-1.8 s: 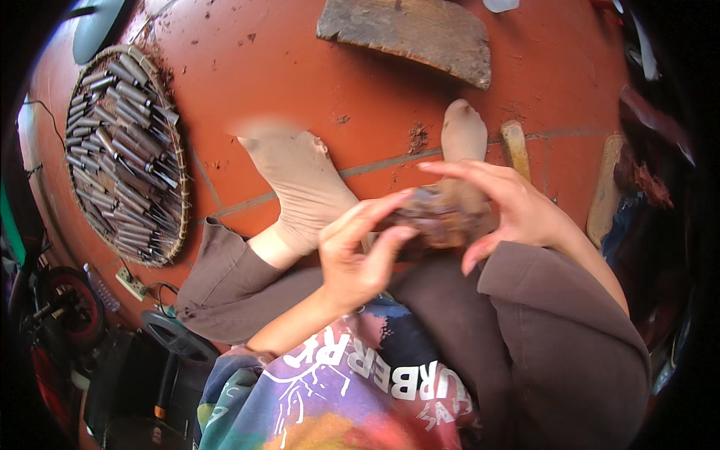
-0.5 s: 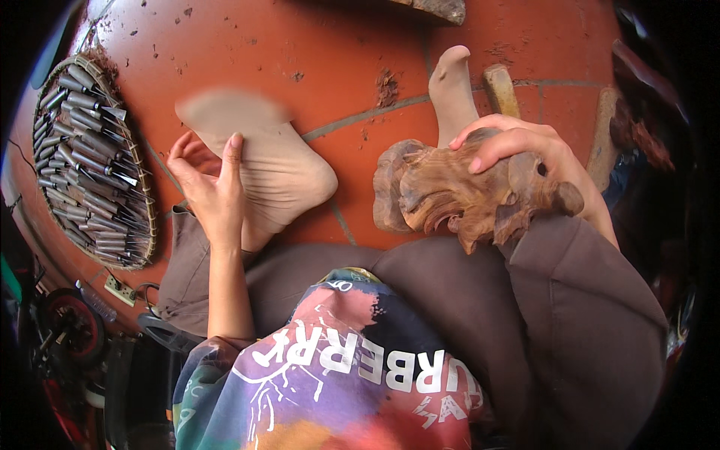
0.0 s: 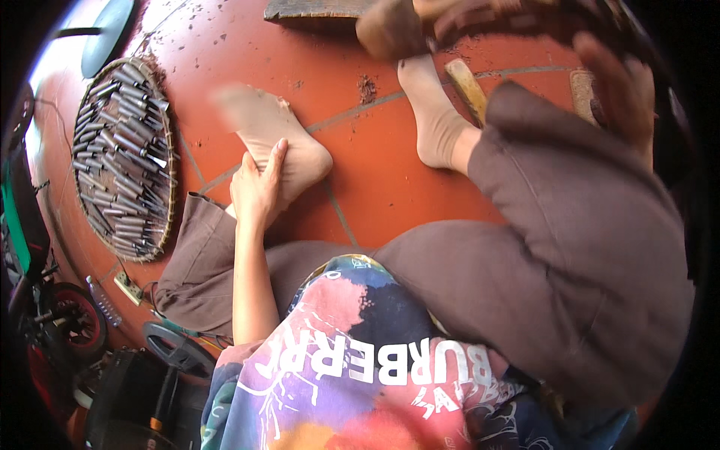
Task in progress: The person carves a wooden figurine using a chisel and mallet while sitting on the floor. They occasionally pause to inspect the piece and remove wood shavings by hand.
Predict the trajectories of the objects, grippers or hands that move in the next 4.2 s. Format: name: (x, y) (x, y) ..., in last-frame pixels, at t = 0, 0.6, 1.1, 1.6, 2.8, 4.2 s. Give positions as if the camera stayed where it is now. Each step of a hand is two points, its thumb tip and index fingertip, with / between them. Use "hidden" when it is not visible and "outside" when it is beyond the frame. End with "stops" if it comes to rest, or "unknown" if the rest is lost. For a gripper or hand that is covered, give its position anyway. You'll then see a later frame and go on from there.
carved wooden figurine: (495, 19) (500, 200) (487, 166) (480, 161) (494, 162) (457, 173)
left hand: (285, 146)/(260, 165) (359, 171)/(341, 168) (393, 139)/(385, 93) (385, 138)/(381, 92) (412, 103)/(402, 100) (407, 124)/(402, 111)
right hand: (587, 159)/(561, 55) (540, 256)/(518, 165) (534, 182)/(518, 155) (533, 174)/(516, 148) (528, 197)/(495, 149) (525, 229)/(496, 132)

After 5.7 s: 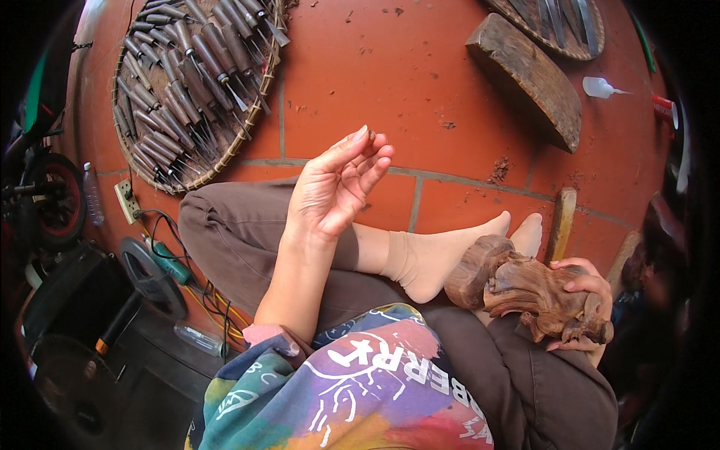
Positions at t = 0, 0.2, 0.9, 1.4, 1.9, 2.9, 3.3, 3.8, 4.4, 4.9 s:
carved wooden figurine: (529, 292) (528, 291) (533, 295) (538, 301) (534, 298) (538, 299) (540, 303) (529, 301) stops
small wood chip: (372, 136) (376, 134) (457, 208) (506, 261) (501, 259) (506, 300) (532, 335) (515, 328) (515, 334) (509, 334)
left hand: (350, 133)/(365, 132) (354, 132)/(369, 131) (442, 192)/(447, 189) (496, 259)/(505, 247) (493, 257)/(504, 246) (498, 298)/(501, 290) (512, 338)/(528, 339) (499, 330)/(512, 330) (500, 334)/(512, 341) (499, 335)/(504, 342)
right hand: (539, 355)/(565, 288) (539, 356)/(566, 287) (532, 349)/(551, 280) (535, 349)/(550, 286) (536, 348)/(550, 284) (528, 343)/(547, 284) (518, 340)/(544, 285) (504, 330)/(532, 274) (505, 330)/(531, 277) (500, 332)/(524, 274)

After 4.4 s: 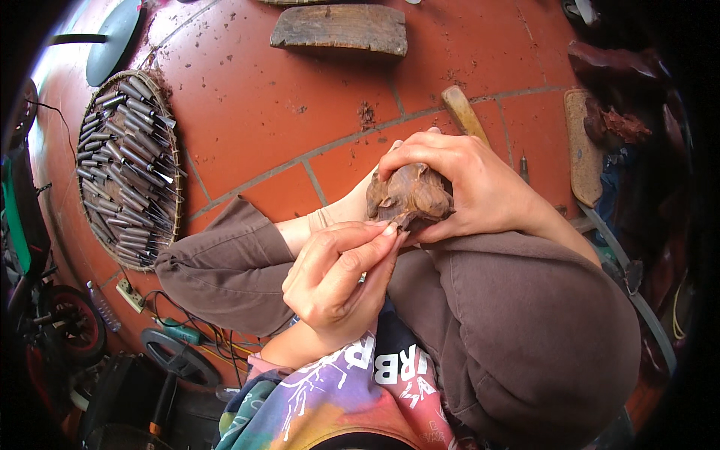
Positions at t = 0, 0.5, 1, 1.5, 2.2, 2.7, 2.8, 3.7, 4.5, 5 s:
carved wooden figurine: (409, 197) (408, 198) (411, 203) (411, 205) (411, 207) (388, 196) (378, 196) (391, 181) (398, 181) (401, 179)
small wood chip: (399, 228) (392, 231) (396, 237) (395, 240) (394, 242) (356, 225) (343, 223) (360, 195) (368, 192) (357, 204)
left hand: (393, 238)/(387, 233) (391, 239)/(381, 239) (391, 243)/(387, 242) (398, 244)/(390, 242) (400, 243)/(390, 246) (364, 229)/(352, 235) (355, 227)/(343, 232) (364, 212)/(352, 199) (371, 207)/(355, 195) (355, 216)/(340, 203)
right hand: (411, 235)/(388, 171) (407, 239)/(382, 173) (407, 243)/(384, 177) (407, 244)/(385, 178) (408, 245)/(386, 180) (386, 250)/(383, 156) (380, 253)/(383, 148) (377, 240)/(389, 136) (383, 230)/(391, 140) (391, 231)/(394, 137)

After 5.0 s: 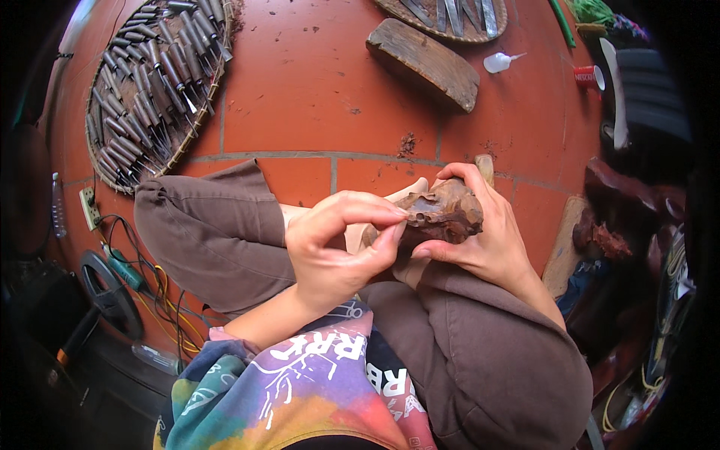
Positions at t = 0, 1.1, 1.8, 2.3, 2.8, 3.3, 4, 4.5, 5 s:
small wood chip: (407, 218) (391, 225) (386, 235) (386, 237) (389, 249) (405, 258) (417, 227) (416, 224) (411, 227)
left hand: (397, 228)/(395, 211) (370, 223)/(391, 208) (374, 239)/(388, 219) (370, 238)/(373, 228) (381, 255)/(378, 241) (392, 259)/(383, 247) (407, 229)/(407, 216) (404, 228)/(408, 216) (400, 235)/(409, 226)

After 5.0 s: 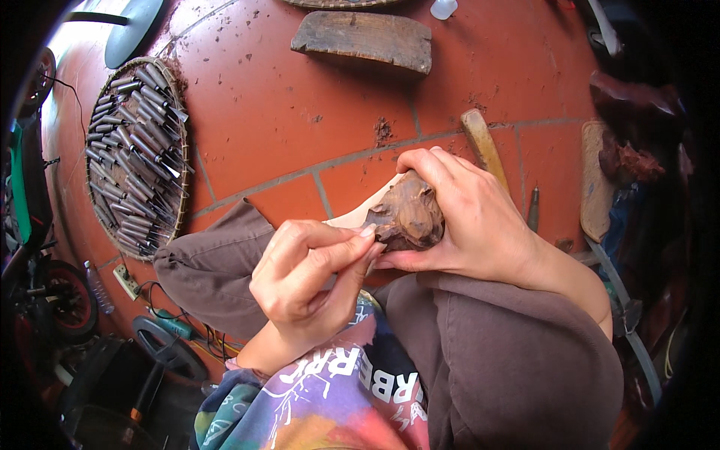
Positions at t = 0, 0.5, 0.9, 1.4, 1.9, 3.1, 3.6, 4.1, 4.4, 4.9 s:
small wood chip: (376, 237) (350, 252) (348, 237) (359, 245) (374, 239) (362, 251) (372, 238) (352, 226) (334, 211) (334, 187)
left hand: (370, 247)/(366, 240) (332, 252)/(341, 240) (330, 232)/(340, 229) (352, 247)/(347, 244) (367, 237)/(359, 234) (376, 250)/(351, 246) (367, 245)/(360, 230) (336, 222)/(343, 224) (316, 212)/(330, 220) (317, 192)/(333, 190)
right hand: (391, 257)/(410, 170) (391, 260)/(406, 169) (393, 256)/(409, 170) (394, 255)/(410, 168) (391, 257)/(407, 163) (385, 269)/(406, 177) (384, 259)/(411, 179) (391, 255)/(407, 169) (399, 252)/(409, 167) (405, 249)/(411, 166)

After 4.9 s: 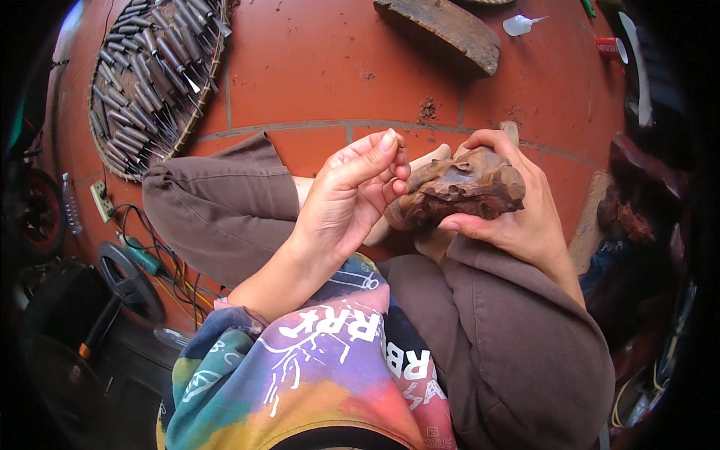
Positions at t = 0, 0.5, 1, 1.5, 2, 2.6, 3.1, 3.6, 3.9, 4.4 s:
carved wooden figurine: (459, 189) (459, 187) (468, 185) (472, 184) (473, 183) (464, 187) (464, 187) (466, 186) (463, 187) hidden
small wood chip: (401, 141) (402, 144) (412, 156) (414, 172) (414, 195) (387, 159) (390, 168) (392, 177) (392, 181) (404, 177)
left hand: (382, 140)/(396, 143) (386, 142)/(400, 145) (393, 148)/(408, 147) (396, 158)/(401, 165) (399, 188)/(380, 154) (360, 143)/(384, 142) (360, 159)/(387, 159) (364, 171)/(391, 159) (365, 173)/(387, 170) (380, 167)/(395, 170)

